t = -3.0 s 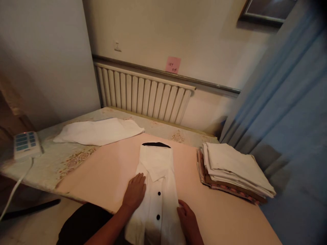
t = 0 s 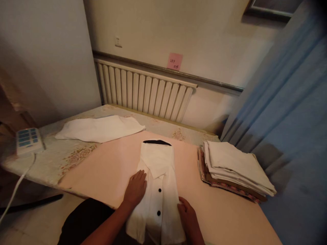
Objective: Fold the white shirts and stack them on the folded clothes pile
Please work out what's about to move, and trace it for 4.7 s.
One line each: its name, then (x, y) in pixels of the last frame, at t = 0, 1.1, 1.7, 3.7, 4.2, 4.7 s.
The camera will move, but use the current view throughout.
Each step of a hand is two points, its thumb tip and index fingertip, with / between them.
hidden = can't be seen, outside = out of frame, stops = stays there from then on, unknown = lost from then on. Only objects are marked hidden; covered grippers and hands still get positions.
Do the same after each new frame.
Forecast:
white shirt with black collar and buttons: (156, 190) (156, 190) (157, 190) (155, 194) (155, 200) (156, 207)
left hand: (144, 181)/(147, 174) (145, 180)/(147, 174) (144, 181)/(147, 174) (133, 220)/(131, 221) (132, 233)/(138, 227) (130, 244)/(132, 240)
right hand: (179, 204)/(176, 198) (180, 205)/(176, 199) (180, 205)/(176, 199) (179, 221)/(178, 206) (179, 231)/(176, 222) (185, 238)/(182, 232)

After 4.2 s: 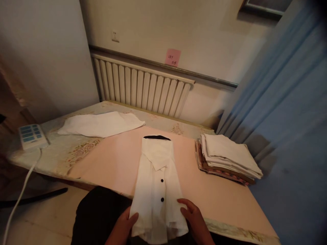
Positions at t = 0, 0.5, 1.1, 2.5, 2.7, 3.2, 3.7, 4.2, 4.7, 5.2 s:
white shirt with black collar and buttons: (158, 185) (160, 189) (157, 158) stops
left hand: (140, 211)/(144, 208) (139, 219)/(140, 217) (146, 150)/(147, 151) (153, 170)/(153, 161) (149, 173)/(150, 163) (146, 175)/(147, 166) (138, 174)/(144, 166) stops
right hand: (180, 208)/(177, 202) (186, 211)/(183, 208) (177, 155)/(176, 153) (166, 171)/(166, 162) (167, 174)/(167, 165) (170, 177)/(168, 167) (174, 177)/(169, 168) stops

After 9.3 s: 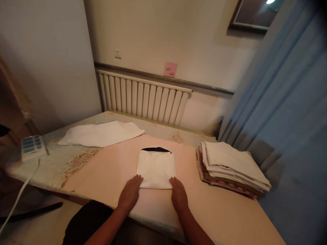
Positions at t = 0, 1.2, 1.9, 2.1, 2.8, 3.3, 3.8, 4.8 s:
white shirt with black collar and buttons: (156, 168) (156, 168) (156, 169) (156, 169) (157, 176) (159, 188) (159, 188) (157, 189)
left hand: (134, 187)/(143, 179) (134, 187)/(143, 179) (134, 187)/(143, 179) (134, 187)/(143, 179) (132, 196)/(143, 187) (142, 208)/(152, 196) (159, 193)/(163, 181) (152, 163)/(154, 159)
right hand: (177, 189)/(170, 180) (177, 189)/(170, 180) (177, 189)/(170, 180) (177, 190)/(170, 180) (180, 201)/(171, 191) (181, 214)/(173, 201) (168, 191)/(168, 182) (168, 191)/(169, 181)

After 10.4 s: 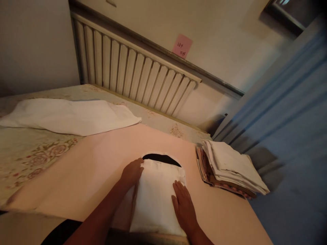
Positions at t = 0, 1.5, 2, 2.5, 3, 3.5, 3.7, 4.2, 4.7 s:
left hand: (140, 167)/(143, 163) (141, 167)/(143, 162) (141, 167)/(143, 162) (140, 167)/(143, 162) (141, 167)/(144, 162) (141, 168)/(144, 162) (141, 167)/(144, 162) (148, 172)/(151, 166) (165, 199)/(169, 185)

